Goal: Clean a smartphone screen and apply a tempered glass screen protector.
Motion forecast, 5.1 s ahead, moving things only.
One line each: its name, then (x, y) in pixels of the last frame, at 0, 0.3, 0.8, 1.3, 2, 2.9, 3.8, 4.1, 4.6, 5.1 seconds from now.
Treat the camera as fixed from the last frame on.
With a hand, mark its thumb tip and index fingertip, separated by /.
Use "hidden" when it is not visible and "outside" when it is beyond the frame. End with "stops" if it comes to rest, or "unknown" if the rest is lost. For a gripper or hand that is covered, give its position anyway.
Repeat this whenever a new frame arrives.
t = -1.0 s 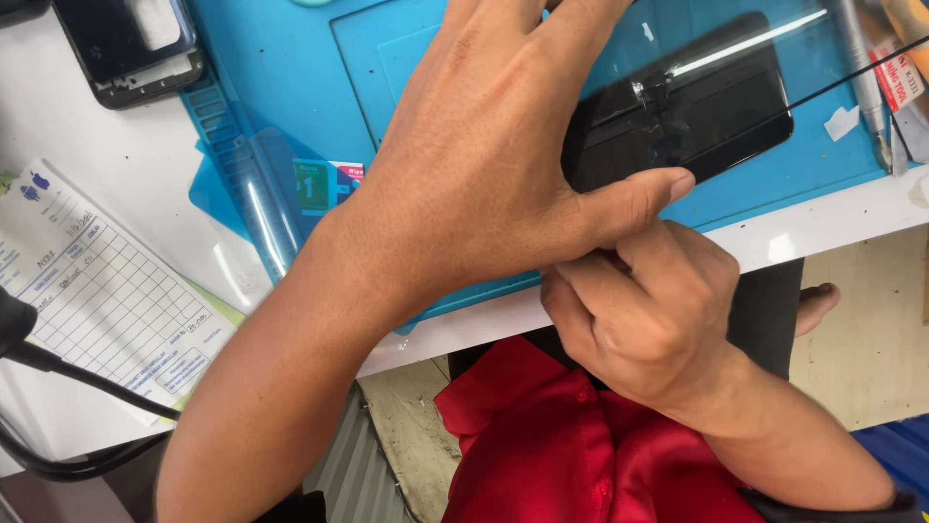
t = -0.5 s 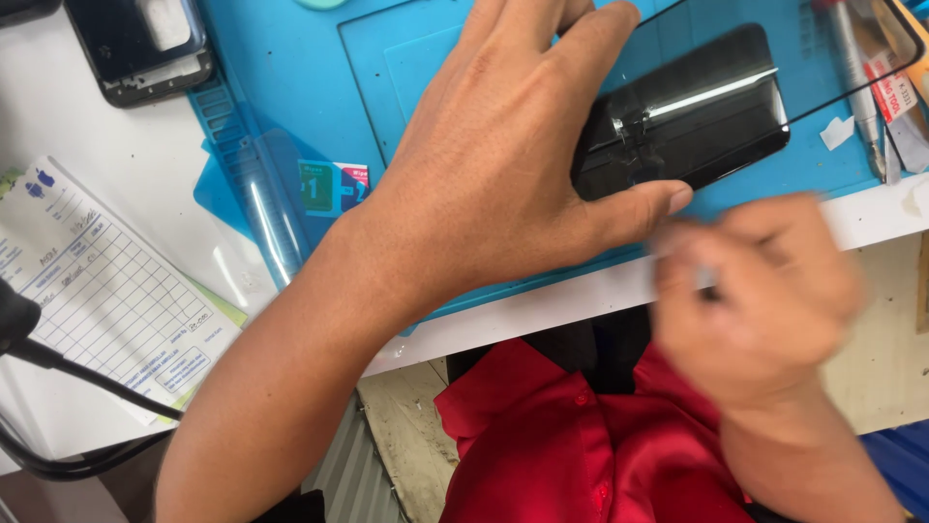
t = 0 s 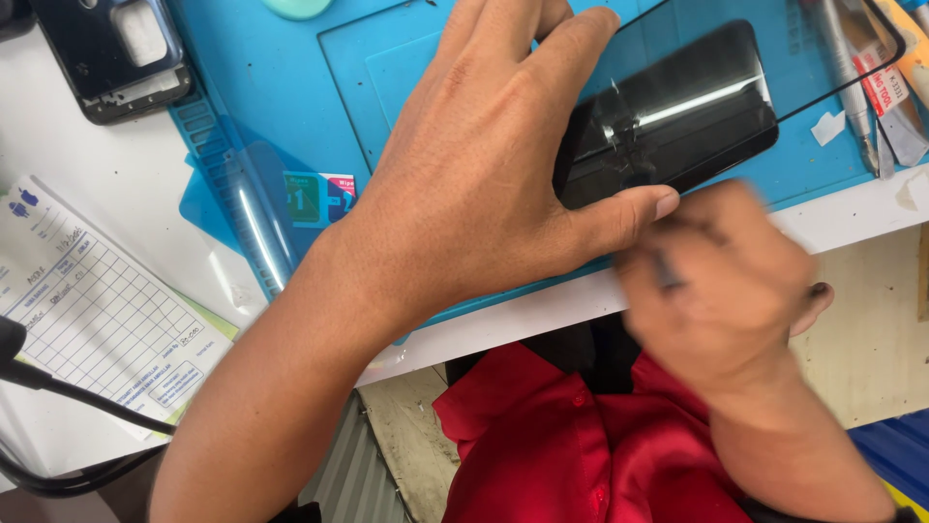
black-bordered tempered glass screen protector: (711, 84) (707, 86) (721, 70) (714, 59) outside outside outside outside outside outside
small white cleaning wipe: (699, 196) (727, 170) (720, 173) (713, 176) hidden hidden (677, 56) (746, 39) stops
left hand: (669, 196)/(596, 64) (667, 202)/(586, 86) (678, 193)/(621, 40) (674, 186)/(611, 30) (649, 112)/outside (655, 110)/outside (672, 130)/outside (669, 132)/outside (680, 120)/outside (682, 140)/outside
right hand: (643, 218)/(649, 244) (752, 180)/(735, 172) (619, 219)/(622, 239) (736, 179)/(732, 172) (576, 166)/(601, 195) (604, 126)/(609, 138) (695, 49)/(693, 74) (767, 42)/(756, 65) (557, 169)/(594, 219) (770, 45)/(755, 77)

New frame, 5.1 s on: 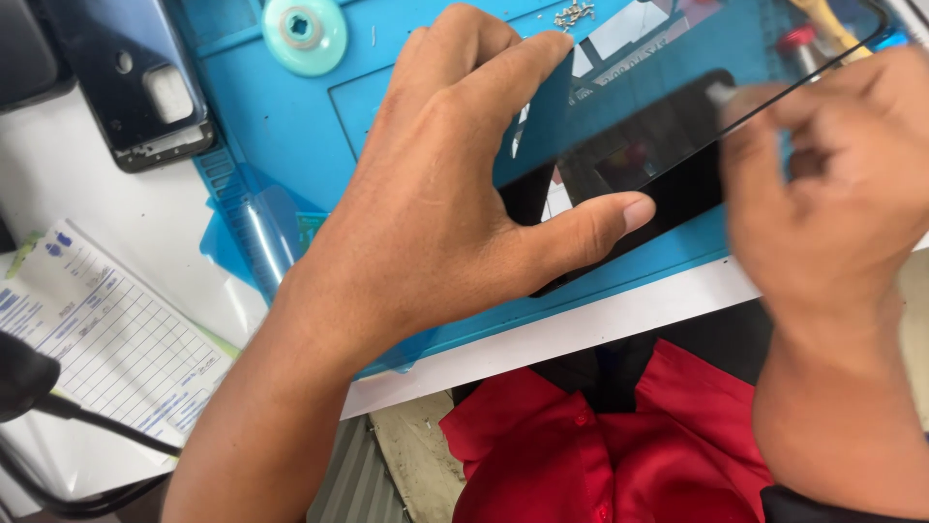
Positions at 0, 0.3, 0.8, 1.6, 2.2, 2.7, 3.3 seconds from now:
black-bordered tempered glass screen protector: (679, 84) (683, 87) (673, 91) (674, 66) stops
small white cleaning wipe: (721, 96) (707, 101) (683, 111) hidden hidden hidden (717, 96)
left hand: (649, 209)/(579, 75) (644, 211)/(579, 71) (647, 211)/(584, 65) (636, 196)/(570, 42) (647, 197)/(579, 56) (643, 196)/(581, 28) (648, 201)/(576, 47)
right hand: (743, 100)/(732, 127) (556, 224)/(590, 270) (687, 108)/(694, 108) (526, 230)/(575, 260) (583, 201)/(603, 228) (561, 199)/(607, 245) (746, 103)/(738, 122)

